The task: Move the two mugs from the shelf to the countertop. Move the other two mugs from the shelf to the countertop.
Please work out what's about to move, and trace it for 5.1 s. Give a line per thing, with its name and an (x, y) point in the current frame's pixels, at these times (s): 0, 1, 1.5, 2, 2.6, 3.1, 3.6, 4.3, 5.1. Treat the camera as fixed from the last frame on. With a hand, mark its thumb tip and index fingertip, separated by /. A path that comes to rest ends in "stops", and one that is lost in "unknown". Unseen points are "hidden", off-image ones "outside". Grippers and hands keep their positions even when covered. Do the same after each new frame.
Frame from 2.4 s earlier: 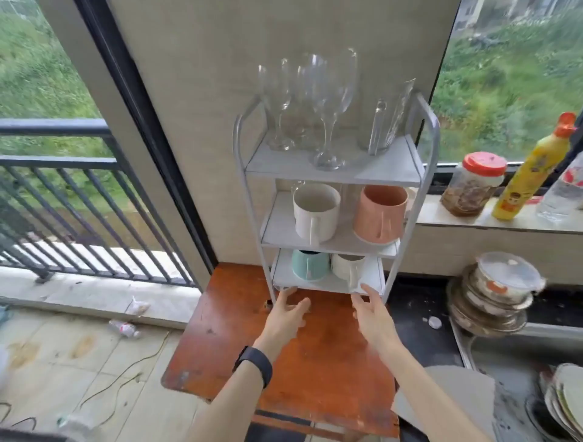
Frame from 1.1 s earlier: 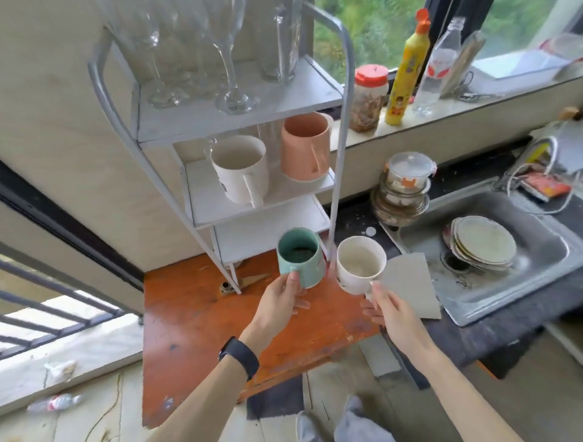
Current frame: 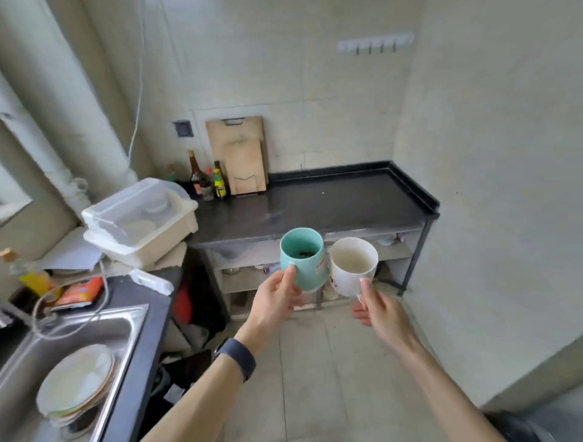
teal mug: (303, 258) (384, 162) (389, 168) (377, 174) (371, 166) stops
small white mug: (353, 265) (410, 160) (408, 168) (394, 171) (386, 163) stops
left hand: (293, 268)/(301, 283) (383, 166)/(385, 176) (389, 170)/(392, 175) (378, 179)/(381, 184) (373, 169)/(376, 175) (372, 168)/(375, 174) (365, 172)/(360, 173) (301, 168)/(284, 162) outside
right hand: (365, 277)/(355, 305) (413, 164)/(409, 174) (409, 170)/(405, 181) (396, 177)/(394, 182) (389, 170)/(388, 173) (388, 168)/(385, 174) (385, 165)/(388, 169) (306, 146)/(294, 144) (270, 320)/(206, 334)

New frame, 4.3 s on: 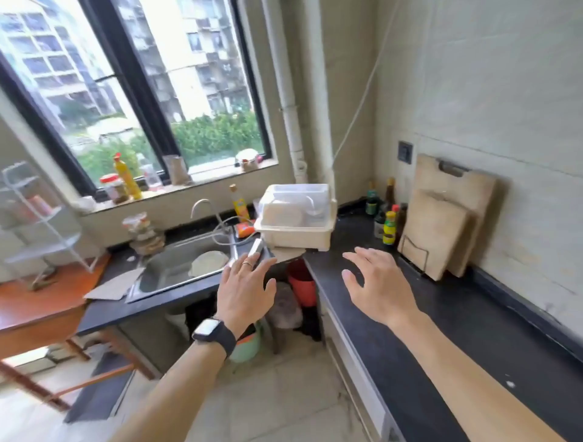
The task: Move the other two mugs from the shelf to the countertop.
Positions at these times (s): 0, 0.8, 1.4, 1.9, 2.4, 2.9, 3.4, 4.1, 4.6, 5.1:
white mug with dark print: hidden (56, 202) (56, 202) (56, 202) (56, 202) (55, 201) (43, 207) (109, 223) (149, 248) (241, 310)
salmon pink mug: hidden (82, 195) (82, 195) (82, 195) (82, 195) (81, 195) (67, 204) (120, 233) (154, 274) (239, 368)
left hand: (274, 279)/(274, 256) outside outside outside (38, 208)/(42, 207) (39, 201)/(50, 206) (25, 209)/(35, 213) (88, 227)/(94, 236) (130, 254)/(133, 261) (217, 313)/(222, 331)
right hand: (347, 273)/(347, 256) outside outside (20, 205)/(28, 198) (56, 200)/(67, 197) (68, 193)/(69, 201) (55, 204)/(56, 210) (105, 236)/(105, 240) (136, 278)/(137, 280) (208, 363)/(237, 368)

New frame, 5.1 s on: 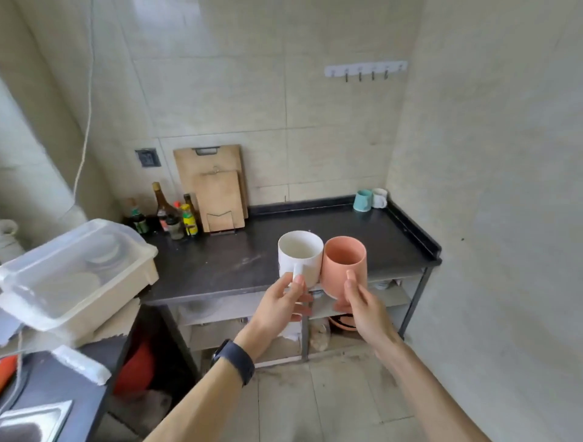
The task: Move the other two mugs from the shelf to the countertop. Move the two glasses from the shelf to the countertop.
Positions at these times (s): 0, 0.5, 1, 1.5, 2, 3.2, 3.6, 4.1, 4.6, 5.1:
white mug with dark print: (300, 258) (360, 204) (391, 216) (380, 213) (373, 205) (371, 207) (371, 207) hidden hidden hidden
salmon pink mug: (343, 267) (389, 217) (412, 225) (398, 219) (390, 209) (387, 209) (387, 209) hidden hidden hidden
left hand: (300, 276)/(306, 290) (359, 213)/(362, 224) (391, 218)/(393, 226) (384, 217)/(385, 223) (379, 211)/(381, 217) (379, 216)/(373, 218) (342, 195)/(333, 195) (278, 270)/(251, 265) unknown
right hand: (348, 277)/(338, 279) (394, 217)/(388, 228) (416, 221)/(409, 238) (403, 217)/(397, 230) (394, 210)/(390, 221) (397, 204)/(396, 205) (366, 188)/(360, 189) (299, 223)/(280, 224) unknown

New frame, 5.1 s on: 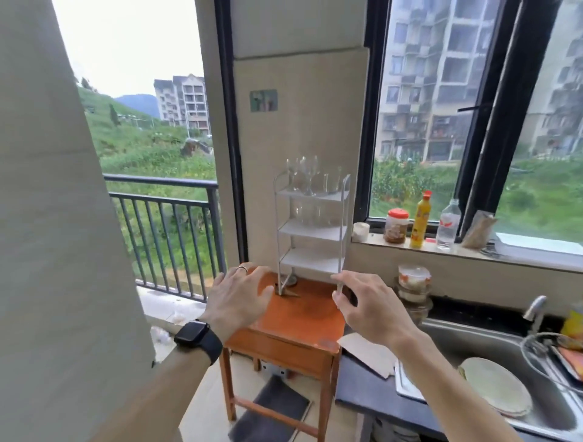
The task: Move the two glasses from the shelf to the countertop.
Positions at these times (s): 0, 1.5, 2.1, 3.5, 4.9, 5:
ribbed glass mug: (299, 215) (292, 207) (292, 206) (502, 372) hidden hidden
smooth clear glass mug: (322, 217) (312, 209) (304, 206) (539, 415) hidden hidden
left hand: (273, 284)/(272, 264) (298, 212)/(299, 213) (297, 215)/(298, 219) (494, 387)/(484, 407) unknown
right hand: (336, 290)/(332, 275) (315, 213)/(316, 216) (312, 209)/(310, 222) outside unknown

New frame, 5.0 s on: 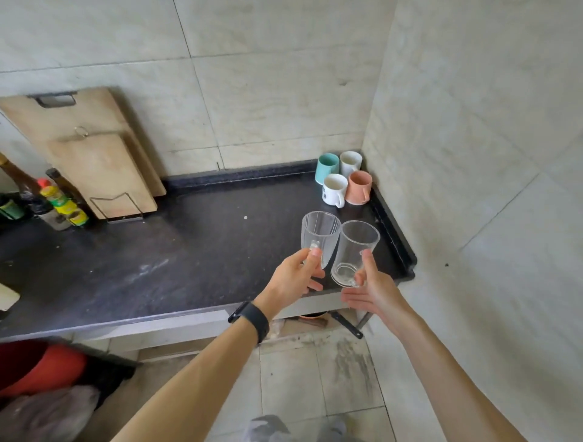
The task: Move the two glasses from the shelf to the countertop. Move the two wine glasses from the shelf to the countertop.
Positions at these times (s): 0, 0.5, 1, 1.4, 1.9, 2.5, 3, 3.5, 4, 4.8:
ribbed glass mug: (320, 238) (299, 200) (287, 194) (289, 176) (289, 167) stops
smooth clear glass mug: (354, 253) (326, 208) (308, 195) (308, 171) stops
left hand: (318, 248)/(321, 267) (299, 198)/(303, 214) (286, 194)/(291, 205) (289, 178)/(295, 188) (292, 170)/(298, 180) (281, 179)/(281, 181) (220, 143)/(222, 143) outside unknown
right hand: (365, 248)/(358, 283) (330, 198)/(324, 223) (312, 190)/(305, 207) (308, 172)/(300, 183) (310, 164)/(305, 174) (310, 172)/(309, 176) (262, 114)/(255, 116) (55, 198)/(28, 195) unknown

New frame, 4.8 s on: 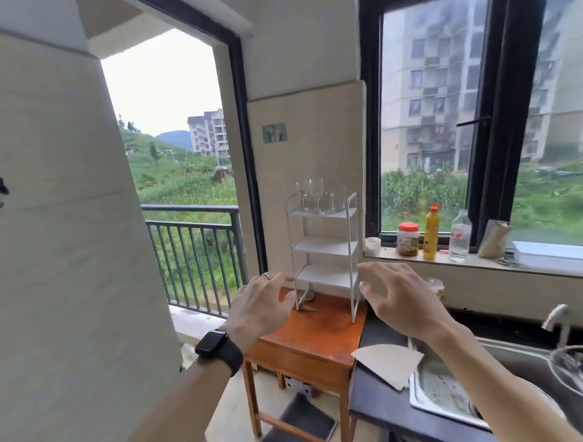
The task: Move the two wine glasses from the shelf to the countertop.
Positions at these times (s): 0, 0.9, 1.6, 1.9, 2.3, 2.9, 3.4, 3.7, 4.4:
stemmed wine glass: (316, 194) (316, 194) (314, 191) (307, 191) (302, 198) (390, 269) outside hidden hidden
patterned glass beer mug: (338, 199) (338, 199) (335, 195) (331, 196) (326, 206) (425, 300) outside hidden hidden
left hand: (295, 288)/(295, 274) (307, 211)/(307, 206) (318, 195)/(317, 194) (314, 193)/(313, 196) (308, 201)/(306, 201) (395, 278)/(398, 275) outside unknown
right hand: (363, 283)/(357, 263) (329, 213)/(333, 205) (329, 190)/(326, 198) (330, 193)/(325, 199) (325, 207)/(320, 214) (418, 305)/(405, 309) outside unknown

